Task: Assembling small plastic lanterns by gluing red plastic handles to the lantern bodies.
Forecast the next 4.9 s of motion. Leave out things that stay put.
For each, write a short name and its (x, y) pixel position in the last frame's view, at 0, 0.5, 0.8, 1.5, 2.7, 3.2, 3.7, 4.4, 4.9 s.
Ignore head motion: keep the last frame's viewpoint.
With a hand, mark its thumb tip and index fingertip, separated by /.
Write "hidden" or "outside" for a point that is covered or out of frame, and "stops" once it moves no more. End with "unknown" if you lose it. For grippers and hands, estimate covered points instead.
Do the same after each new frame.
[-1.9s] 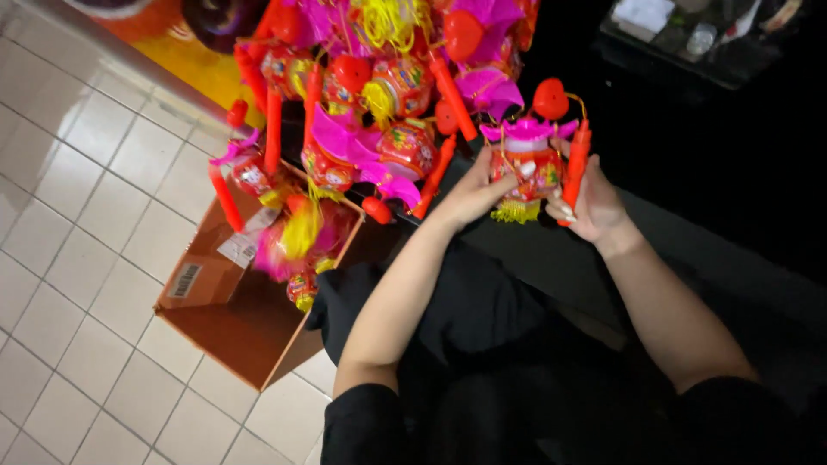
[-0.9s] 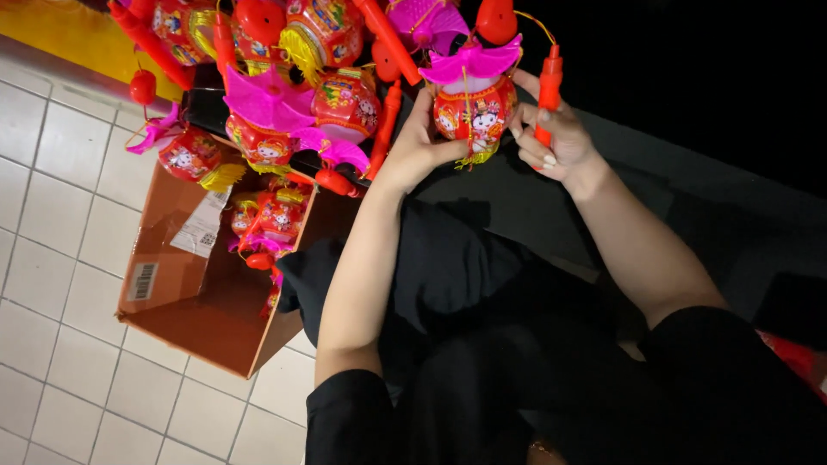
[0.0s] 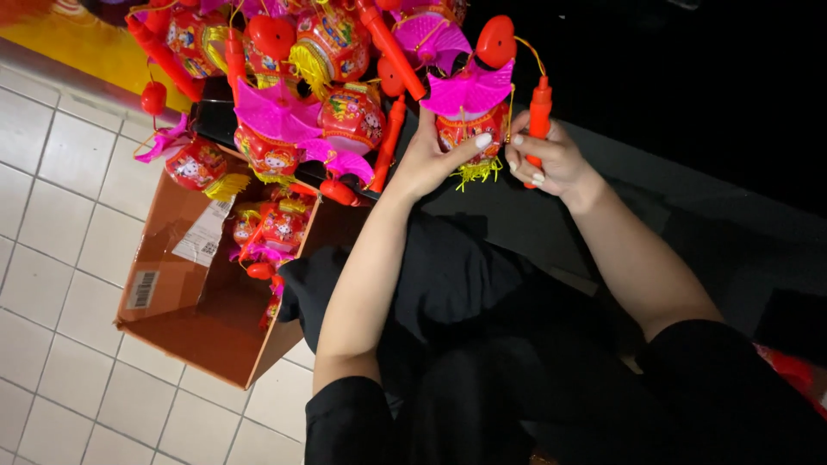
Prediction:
red lantern with pink roof: (470, 121) (489, 135) (485, 123) (461, 114) (466, 117) (466, 113) (465, 118) (499, 172) (498, 217)
red plastic tube handle: (536, 132) (558, 119) (551, 122) (541, 114) (536, 115) (542, 115) (534, 121) (577, 151) (563, 193)
left hand: (501, 139)/(463, 91) (498, 177)/(484, 110) (487, 163)/(466, 97) (459, 129)/(447, 92) (480, 147)/(447, 88) (472, 142)/(449, 93) (471, 140)/(453, 95) (500, 214)/(470, 110) (480, 225)/(488, 239)
right hand: (514, 140)/(511, 132) (546, 116)/(539, 116) (530, 120)/(525, 117) (549, 99)/(519, 90) (546, 103)/(515, 95) (547, 105)/(520, 95) (540, 109)/(524, 102) (556, 171)/(562, 156) (558, 221)/(563, 222)

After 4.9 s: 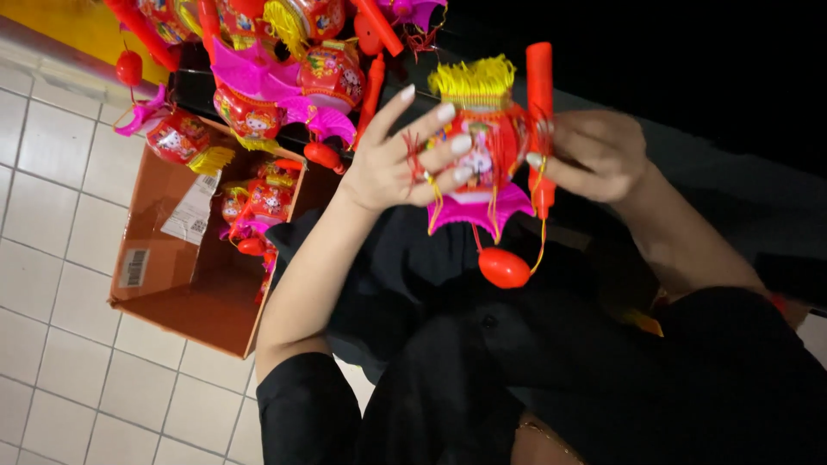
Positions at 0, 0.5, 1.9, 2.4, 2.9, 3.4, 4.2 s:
red lantern with pink roof: (478, 155) (465, 108) (415, 106) stops
red plastic tube handle: (540, 127) (551, 89) (556, 83) (559, 89) (567, 95) (564, 94) (553, 100)
left hand: (461, 164)/(468, 170) (478, 133)/(454, 99) (535, 46)/(543, 45) (524, 51)/(536, 44) (532, 57)/(546, 46) (532, 59)/(545, 47) (482, 38)/(506, 42)
right hand: (537, 156)/(541, 154) (556, 82)/(537, 66) (564, 108)/(572, 90) (571, 114)/(586, 102) (583, 111)/(594, 84) (589, 108)/(589, 92) (539, 106)/(561, 91)

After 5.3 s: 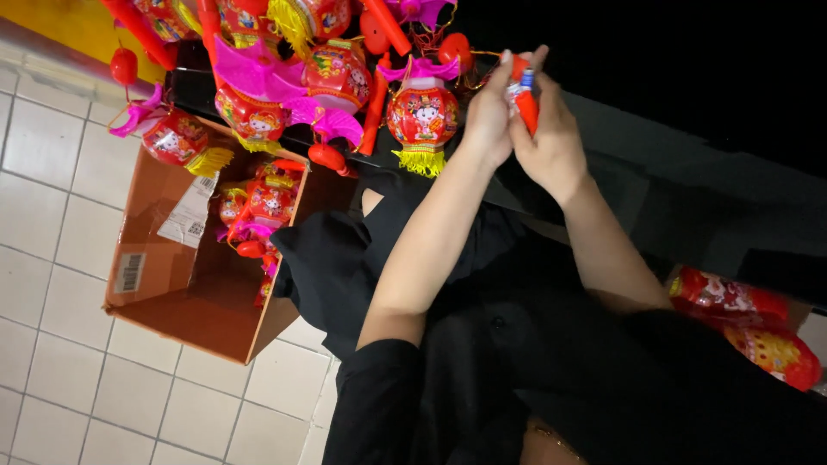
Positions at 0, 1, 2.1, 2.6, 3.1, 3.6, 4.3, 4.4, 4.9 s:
red plastic tube handle: (529, 111) (596, 59) (544, 98) (538, 97) (545, 95) (550, 89) (549, 78) stops
blue and white battery: (514, 92) (544, 55) stops
left hand: (509, 54)/(529, 55) (516, 51)/(518, 45) (516, 49)/(524, 48) (508, 48)/(516, 52) (529, 41)/(530, 44) (533, 48)/(532, 34) (529, 46)/(530, 24) (527, 49)/(527, 26) (533, 52)/(532, 29)
right hand: (516, 114)/(534, 70) (573, 49)/(589, 34) (544, 113)/(561, 99) (540, 118)/(555, 111) (548, 116)/(564, 122) (549, 114)/(573, 107) (554, 95)/(569, 84) (538, 97)/(568, 75) (544, 86)/(566, 71)

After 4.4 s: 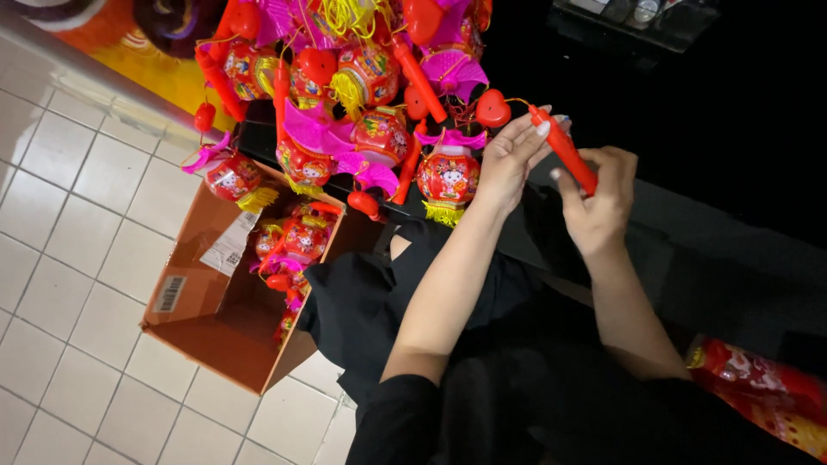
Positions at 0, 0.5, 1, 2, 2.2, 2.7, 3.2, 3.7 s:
red lantern with pink roof: (448, 176) (448, 176) (448, 176) (506, 190) (459, 213) (259, 265) (282, 260) (287, 225)
red plastic tube handle: (566, 152) (569, 151) (557, 146) (612, 181) (548, 179) (255, 217) (286, 246) hidden
left hand: (549, 127)/(549, 108) (554, 130)/(554, 111) (543, 131)/(549, 109) (510, 230)/(467, 167) (490, 285)/(422, 175) (225, 267)/(189, 271) (273, 253)/(268, 259) (236, 149)/(162, 161)
right hand: (558, 167)/(585, 150) (564, 157)/(583, 147) (558, 156)/(564, 153) (622, 196)/(598, 158) (590, 163)/(543, 130) (262, 229)/(264, 223) (291, 250)/(295, 244) (338, 257)/(332, 255)

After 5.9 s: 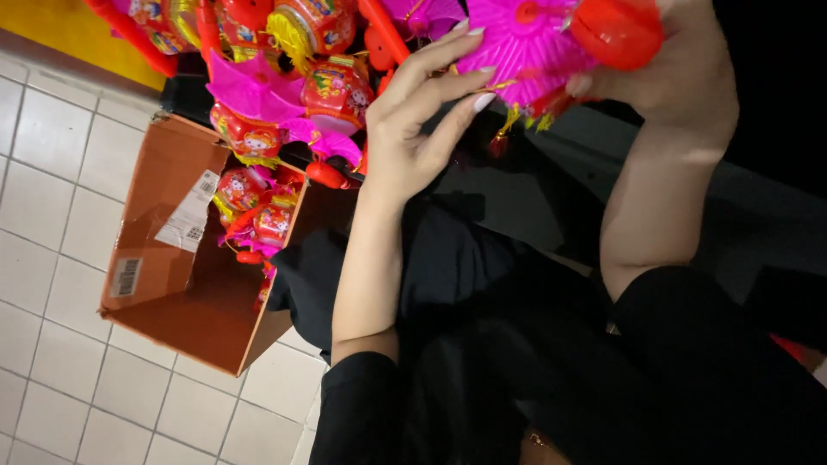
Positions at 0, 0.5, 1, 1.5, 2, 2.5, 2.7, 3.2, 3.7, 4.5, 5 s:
red lantern with pink roof: (536, 65) (546, 69) (556, 73) (547, 90) (530, 137) (549, 121) (562, 101) (501, 71) (479, 49) (522, 39) (521, 14)
left hand: (488, 98)/(491, 74) (438, 107)/(428, 78) (425, 80)/(437, 56) (438, 74)/(444, 74) (478, 92)/(493, 70) (477, 83)/(480, 74) (479, 103)/(466, 41) (497, 135)/(464, 46) (466, 117)/(437, 28) (493, 96)/(493, 46) (487, 73)/(471, 70)

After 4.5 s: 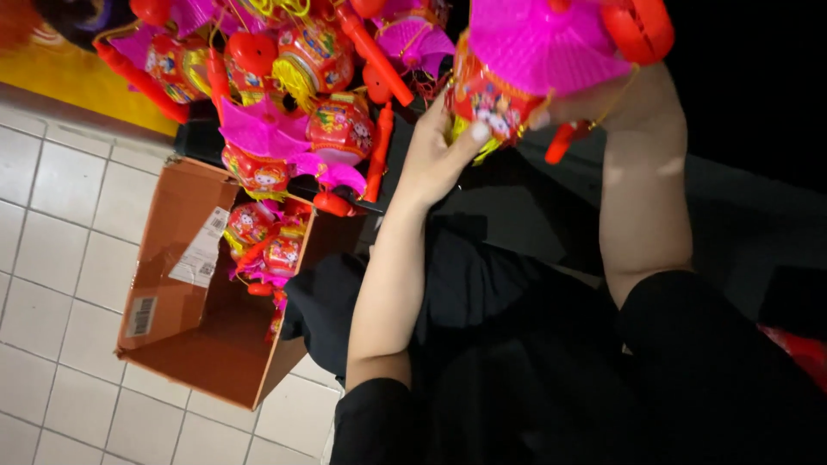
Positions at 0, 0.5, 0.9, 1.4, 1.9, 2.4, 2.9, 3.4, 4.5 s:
red lantern with pink roof: (509, 75) (506, 54) (490, 81) (449, 74) (467, 97) (480, 98) (450, 90) (449, 94) (481, 112)
left hand: (487, 127)/(483, 80) (479, 106)/(464, 104) (428, 91)/(423, 66) (493, 129)/(404, 53) (503, 156)/(441, 72) (507, 139)/(455, 98) (496, 122)/(477, 101) (497, 128)/(475, 104) (501, 168)/(467, 166)
right hand: (540, 129)/(530, 30) (506, 91)/outside (529, 115)/(530, 26) (484, 124)/outside (509, 109)/(535, 103) (522, 110)/(523, 105) (571, 127)/(561, 77) (482, 128)/(498, 105) outside/(640, 39)

